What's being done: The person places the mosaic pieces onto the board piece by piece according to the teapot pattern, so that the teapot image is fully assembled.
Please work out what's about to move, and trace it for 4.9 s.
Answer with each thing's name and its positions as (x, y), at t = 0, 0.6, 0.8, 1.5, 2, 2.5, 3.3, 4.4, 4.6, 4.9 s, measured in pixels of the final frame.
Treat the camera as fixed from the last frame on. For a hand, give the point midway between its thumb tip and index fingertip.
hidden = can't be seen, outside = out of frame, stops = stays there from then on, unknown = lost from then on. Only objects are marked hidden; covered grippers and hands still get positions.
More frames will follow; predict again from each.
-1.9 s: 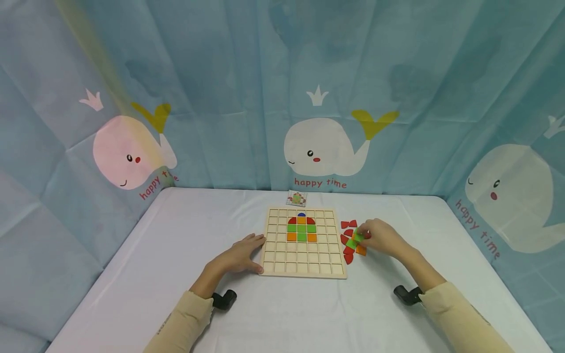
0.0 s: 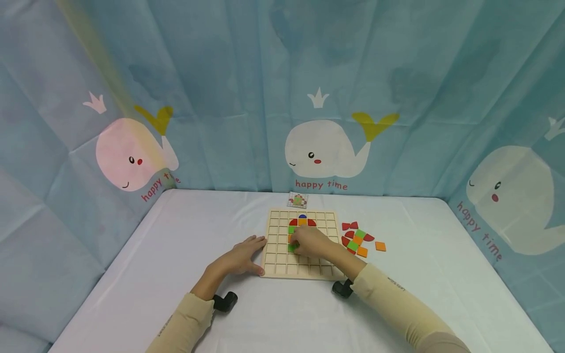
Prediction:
orange square tile: (380, 246) (380, 246) (380, 246) (380, 246) (379, 246) (380, 246) (358, 240) (325, 235) (319, 238) (311, 244)
right hand: (287, 252) (307, 244) (320, 241) (354, 236) (376, 249) (377, 250) (354, 245) (319, 241) (313, 243) (304, 248)

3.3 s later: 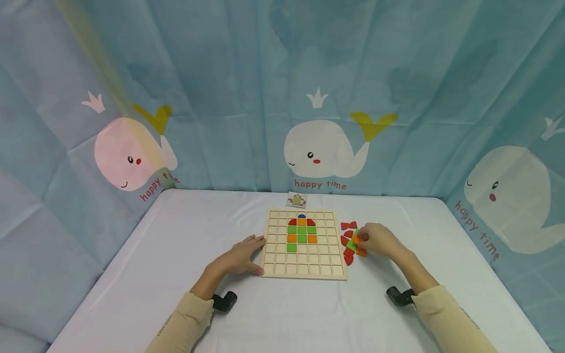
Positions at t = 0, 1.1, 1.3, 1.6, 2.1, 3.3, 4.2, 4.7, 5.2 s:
orange square tile: (357, 239) (325, 235) (318, 238) (310, 243) (303, 247) stops
right hand: (353, 244) (318, 240) (313, 242) (303, 248) (297, 251) (336, 235) (354, 238) stops

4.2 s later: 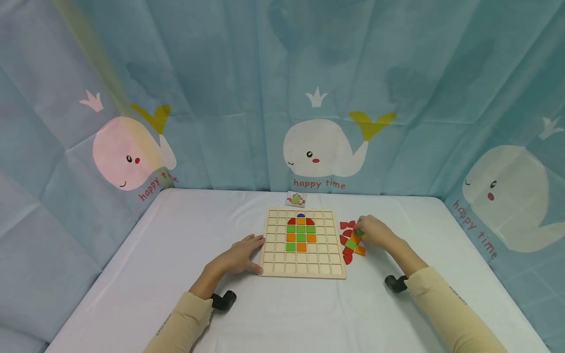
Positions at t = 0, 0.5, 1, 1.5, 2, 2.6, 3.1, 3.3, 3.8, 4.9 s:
green square tile: (358, 232) (360, 235) (360, 236) (361, 236) (361, 234) (344, 233) (326, 239) (319, 241) (311, 246) (312, 247)
right hand: (353, 238) (356, 240) (356, 239) (356, 242) (356, 238) (338, 237) (319, 244) (312, 248) (303, 249) (328, 238)

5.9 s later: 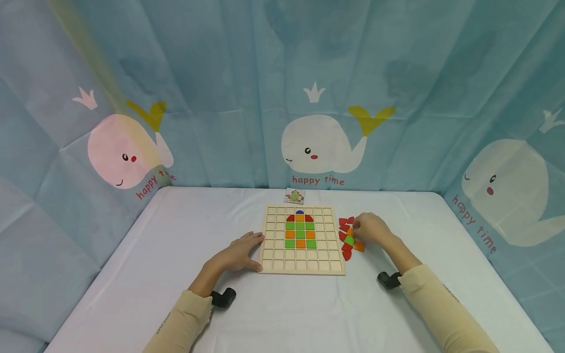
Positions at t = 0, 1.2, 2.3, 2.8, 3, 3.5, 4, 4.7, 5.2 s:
orange square tile: (351, 232) (351, 230) (318, 232) (299, 241) (294, 245) (289, 251) stops
right hand: (349, 234) (349, 234) (309, 241) (290, 250) (286, 253) (282, 257) (284, 257) (315, 243) (339, 237)

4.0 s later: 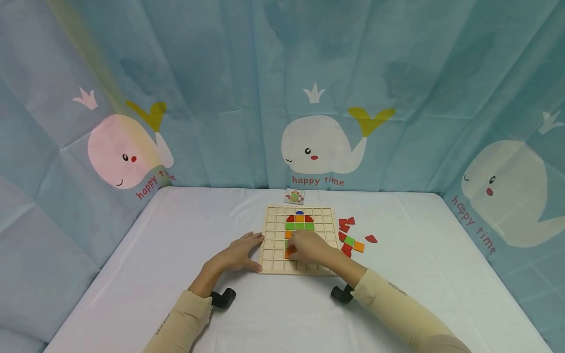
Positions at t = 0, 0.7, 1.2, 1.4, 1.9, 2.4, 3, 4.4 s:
green square tile: (350, 241) (350, 241) (350, 241) (350, 241) (349, 242) (348, 240) (349, 238) (326, 240)
right hand: (284, 258) (315, 243) (339, 238) (344, 240) (347, 240) (345, 241) (345, 243) (316, 247)

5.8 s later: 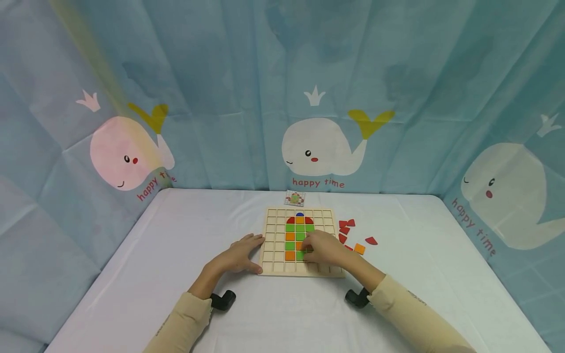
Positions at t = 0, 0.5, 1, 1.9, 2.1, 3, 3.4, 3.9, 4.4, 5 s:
orange square tile: (359, 249) hidden hidden (359, 247) (358, 248) (358, 247) (346, 244) (321, 251) (312, 254) (311, 256)
right hand: (298, 258) (330, 249) (350, 251) (355, 252) (354, 252) (354, 252) (343, 248) (314, 257) (305, 259) (305, 259)

